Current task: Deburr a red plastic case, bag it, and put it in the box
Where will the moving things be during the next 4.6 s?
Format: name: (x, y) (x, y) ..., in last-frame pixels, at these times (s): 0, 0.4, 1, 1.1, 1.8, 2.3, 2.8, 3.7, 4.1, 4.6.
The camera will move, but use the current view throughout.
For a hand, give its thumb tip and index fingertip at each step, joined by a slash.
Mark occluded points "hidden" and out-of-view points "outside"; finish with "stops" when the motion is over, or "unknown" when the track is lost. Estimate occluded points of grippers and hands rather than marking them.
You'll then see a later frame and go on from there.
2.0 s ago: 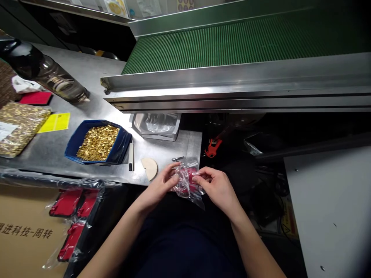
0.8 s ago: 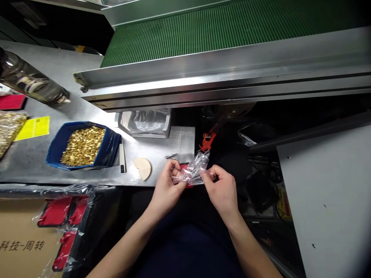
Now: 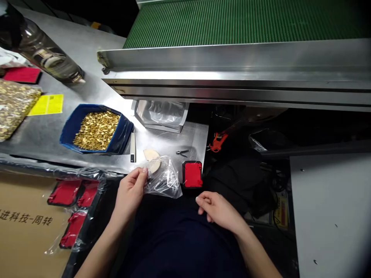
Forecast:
red plastic case with black edges: (192, 175) (196, 172) (203, 202) (200, 199) (214, 182) (191, 196) (190, 204) (191, 219) (192, 206) (197, 209)
clear plastic bag: (163, 178) (175, 171) (191, 172) (193, 171) (213, 173) (190, 189) (190, 198) (192, 214) (192, 203) (196, 200)
left hand: (148, 169)/(147, 182) (164, 166)/(163, 176) (180, 168)/(180, 180) (184, 172)/(181, 183) (204, 199)/(206, 204) (180, 178)/(176, 189) (188, 219)/(198, 197) (188, 184)/(201, 190) (201, 226)/(200, 175) (182, 183)/(194, 194)
right hand: (198, 197)/(199, 206) (202, 180)/(199, 179) (205, 216)/(204, 215) (204, 215)/(203, 213) (214, 193)/(216, 195) (202, 207)/(200, 208) (201, 190)/(196, 194) (206, 206)/(195, 186) (204, 197)/(201, 199) (199, 212)/(200, 213)

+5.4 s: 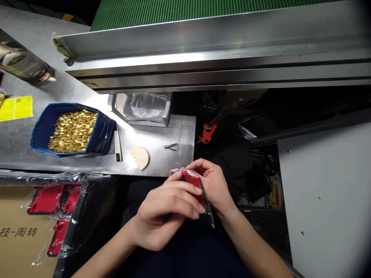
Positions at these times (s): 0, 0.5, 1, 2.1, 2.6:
red plastic case with black edges: (195, 192) (187, 191) (195, 217) outside outside
clear plastic bag: (194, 189) (187, 185) (196, 216) outside outside
left hand: (187, 216)/(198, 225) (176, 204)/(187, 189) (180, 218)/(192, 210) outside outside
right hand: (185, 173)/(187, 171) (192, 185)/(196, 181) (187, 202)/(189, 203) (183, 185)/(183, 179) (180, 183)/(181, 179)

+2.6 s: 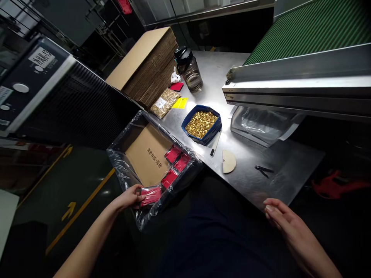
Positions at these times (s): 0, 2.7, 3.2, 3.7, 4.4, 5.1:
clear plastic bag: (151, 195) (144, 199) (144, 199) hidden hidden hidden
small brass insert: hidden hidden hidden (228, 148) (280, 184) outside
left hand: (147, 199)/(146, 190) (191, 129)/(192, 129) (201, 122)/(197, 122) (226, 138)/(229, 148) (334, 221)/(313, 225) (335, 217)/(318, 226)

